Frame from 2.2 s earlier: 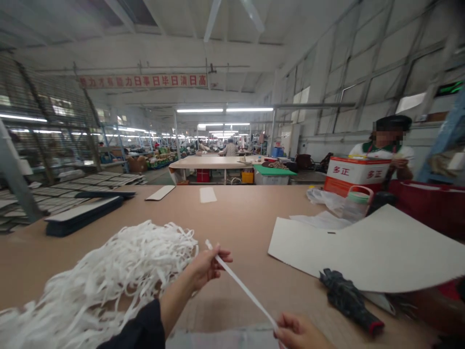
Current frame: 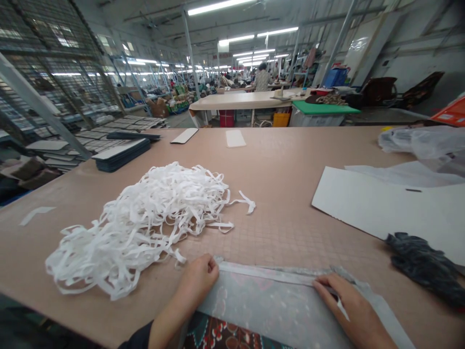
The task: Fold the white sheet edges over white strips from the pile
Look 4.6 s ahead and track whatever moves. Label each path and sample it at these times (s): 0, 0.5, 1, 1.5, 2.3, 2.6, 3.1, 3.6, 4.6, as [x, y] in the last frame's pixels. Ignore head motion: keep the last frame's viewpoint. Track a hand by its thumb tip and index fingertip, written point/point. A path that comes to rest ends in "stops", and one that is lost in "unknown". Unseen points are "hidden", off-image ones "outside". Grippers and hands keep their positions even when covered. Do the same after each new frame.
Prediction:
white tape strip: [269, 274] [271, 272] [275, 272] [285, 273] [291, 270] [289, 269] [274, 269] [292, 276] [310, 273]
patterned fabric panel with white backing: [262, 310] [262, 310] [262, 310] [262, 310] [262, 310] [262, 310] [262, 310] [262, 310] outside
left hand: [213, 268]/[214, 272] [218, 276]/[227, 269] [240, 277]/[252, 269] [282, 287]/[293, 281] [280, 286]/[294, 279] [282, 285]/[295, 280] [263, 291]/[274, 284] [233, 272]/[237, 278] [380, 286]/[374, 288]
right hand: [316, 286]/[316, 289] [321, 283]/[322, 291] [322, 281]/[320, 285] [371, 290]/[369, 294] [382, 294]/[379, 295] [384, 296]/[394, 304] [348, 316]/[325, 291] [394, 306]/[376, 300] [397, 291]/[387, 269]

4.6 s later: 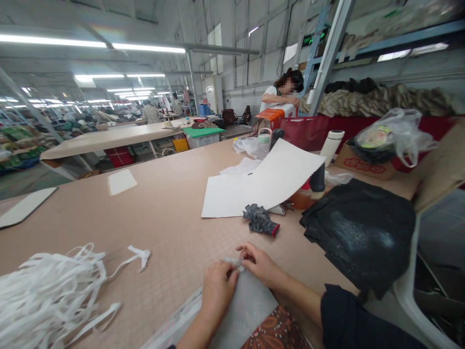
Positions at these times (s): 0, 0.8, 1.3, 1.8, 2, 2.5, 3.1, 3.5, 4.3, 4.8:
white tape strip: [193, 309] [194, 305] [192, 307] [183, 317] [180, 325] hidden hidden hidden hidden hidden
patterned fabric panel with white backing: [236, 323] [238, 321] [239, 319] [230, 328] [230, 338] outside outside outside outside outside
left hand: [236, 271]/[236, 275] [234, 281]/[239, 268] [234, 279]/[239, 268] [229, 279]/[234, 278] [229, 288]/[234, 281] outside outside outside outside outside
right hand: [245, 265]/[237, 252] [242, 261]/[240, 263] [239, 259]/[237, 260] [242, 269]/[234, 272] [241, 284]/[232, 280] [246, 291]/[231, 288] [177, 343]/outside [189, 343]/[184, 346] [174, 337]/[167, 347] outside

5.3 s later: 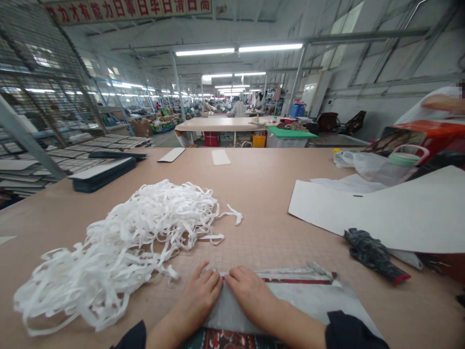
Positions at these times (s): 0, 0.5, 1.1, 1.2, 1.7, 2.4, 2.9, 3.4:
patterned fabric panel with white backing: [243, 316] [236, 322] [249, 312] [248, 313] [246, 314] [245, 315] [246, 314] [247, 312]
left hand: [220, 287]/[224, 285] [206, 288]/[213, 288] [204, 286]/[215, 282] [203, 286]/[212, 278] [204, 284]/[206, 278] [206, 285]/[212, 281] stops
right hand: [235, 285]/[231, 287] [218, 293]/[213, 288] [258, 289]/[255, 291] [248, 283]/[245, 285] [232, 279]/[227, 278] [217, 273]/[211, 275] [213, 270]/[209, 272] [213, 269]/[212, 270]

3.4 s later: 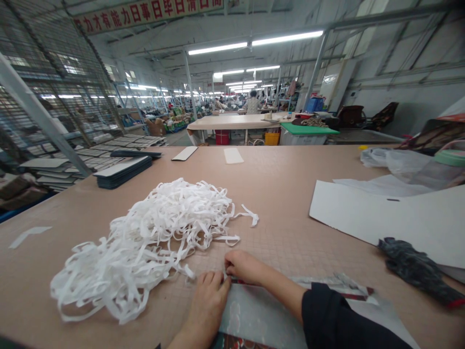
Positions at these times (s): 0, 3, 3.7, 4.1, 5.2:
patterned fabric panel with white backing: [267, 320] [276, 308] hidden hidden hidden
white tape strip: [249, 214] [249, 214] [263, 211] [297, 236] [352, 253]
left hand: [223, 290]/[230, 280] [264, 313]/[258, 321] [219, 225]/[224, 221] [294, 248]/[291, 229] [292, 238]/[284, 232]
right hand: [229, 271]/[228, 271] [249, 289]/[229, 275] [279, 216]/[279, 218] [301, 227]/[296, 231] [348, 232]/[338, 229]

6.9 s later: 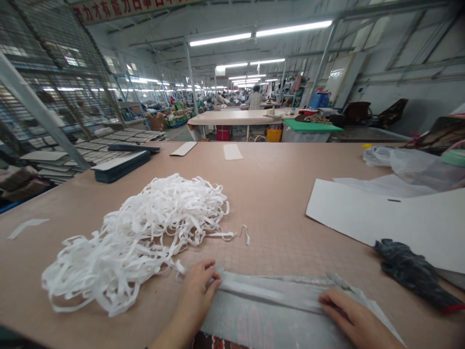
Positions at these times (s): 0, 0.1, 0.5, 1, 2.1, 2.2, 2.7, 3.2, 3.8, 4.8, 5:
white tape strip: [269, 295] [268, 297] [269, 294] [268, 283] [274, 278] [272, 277] [278, 276] [273, 276] [297, 274] [292, 279] [310, 282]
left hand: [218, 282]/[220, 286] [216, 285]/[219, 287] [218, 288]/[222, 288] [216, 276]/[219, 272] [213, 290]/[229, 278] [213, 294]/[232, 280] [226, 290]/[241, 282] [276, 291]/[287, 286] [287, 291]/[297, 293] unknown
right hand: [323, 306]/[319, 308] [321, 308]/[318, 312] [321, 305]/[317, 310] [320, 291]/[318, 294] [322, 283]/[320, 287] [322, 282]/[320, 287] [324, 287]/[320, 290] [326, 287]/[321, 288] [373, 292]/[362, 285] [386, 305]/[370, 300] [388, 305]/[381, 305]

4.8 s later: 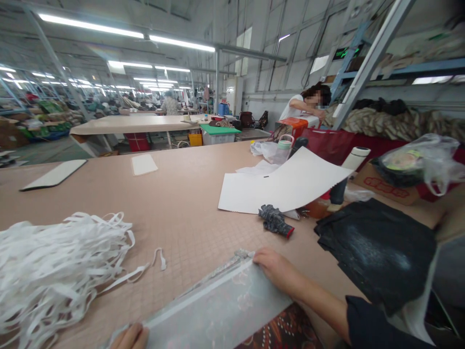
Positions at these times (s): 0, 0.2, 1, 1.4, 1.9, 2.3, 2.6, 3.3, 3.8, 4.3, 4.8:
white tape strip: [198, 296] [208, 289] [207, 288] [211, 285] [212, 286] [211, 286] [210, 288] [205, 290] [174, 314] hidden hidden
patterned fabric panel with white backing: [222, 318] [222, 318] [251, 299] [254, 299] [257, 300] [257, 301] [257, 302] [251, 302] [232, 316] [199, 340] outside
right hand: [263, 265]/[256, 268] [265, 264]/[263, 266] [263, 257]/[255, 249] [263, 258]/[254, 246] [261, 256]/[259, 257] [260, 254]/[257, 254] [259, 253]/[254, 250] [262, 257]/[253, 258] [258, 276]/[248, 270] [231, 287]/[227, 291] [189, 308]/[189, 313]

